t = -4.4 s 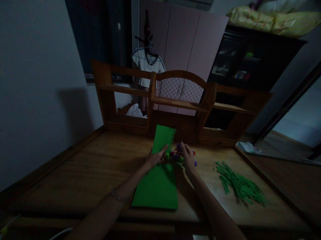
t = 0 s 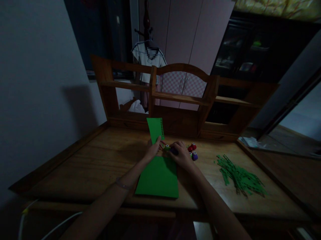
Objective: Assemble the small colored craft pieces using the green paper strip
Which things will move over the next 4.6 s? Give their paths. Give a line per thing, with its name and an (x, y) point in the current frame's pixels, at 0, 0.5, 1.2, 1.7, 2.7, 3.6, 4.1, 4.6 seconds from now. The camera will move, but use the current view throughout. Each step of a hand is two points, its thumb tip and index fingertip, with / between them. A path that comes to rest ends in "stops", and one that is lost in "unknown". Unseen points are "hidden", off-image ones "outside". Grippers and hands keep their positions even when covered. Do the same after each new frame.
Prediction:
green paper strip with punched edge: (156, 129) (156, 129) (156, 130) (157, 130) (158, 130) (166, 133) (162, 132) (156, 131)
small purple craft punch: (195, 157) (195, 157) (195, 157) (195, 157) hidden hidden hidden (184, 137)
left hand: (161, 137)/(164, 144) (161, 137)/(165, 144) (161, 137)/(165, 145) (161, 137)/(165, 145) (162, 137)/(166, 147) (167, 142)/(170, 152) (165, 139)/(169, 150) (164, 137)/(167, 147)
right hand: (170, 152)/(170, 148) (197, 139)/(198, 142) (199, 141)/(200, 144) (189, 142)/(190, 142) (184, 147)/(184, 146) (184, 146)/(184, 146) (178, 152)/(178, 149) (186, 139)/(186, 137)

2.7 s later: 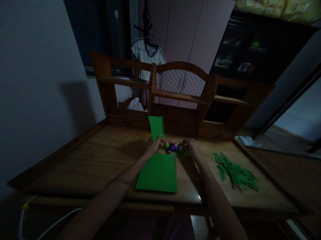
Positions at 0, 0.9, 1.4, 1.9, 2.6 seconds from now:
green paper strip with punched edge: (157, 127) (166, 131) (161, 129) (156, 129) (159, 130)
small purple craft punch: hidden hidden hidden (183, 135) (176, 138)
left hand: (162, 135)/(165, 144) (166, 139)/(169, 149) (165, 137)/(168, 147) (163, 135)/(166, 144) (166, 136)/(166, 146)
right hand: (183, 144)/(183, 144) (183, 144)/(183, 144) (177, 149)/(177, 146) (185, 137)/(185, 135) (178, 141)/(176, 136)

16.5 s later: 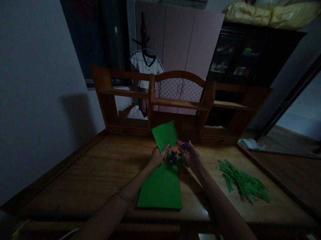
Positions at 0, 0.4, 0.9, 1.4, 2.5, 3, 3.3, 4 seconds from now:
green paper strip with punched edge: (165, 135) (166, 135) (169, 137) (171, 139) stops
small purple craft punch: (186, 146) (177, 149) stops
right hand: (190, 142)/(184, 143) (177, 152)/(177, 147) (177, 153)/(176, 148) (177, 151)/(177, 148) stops

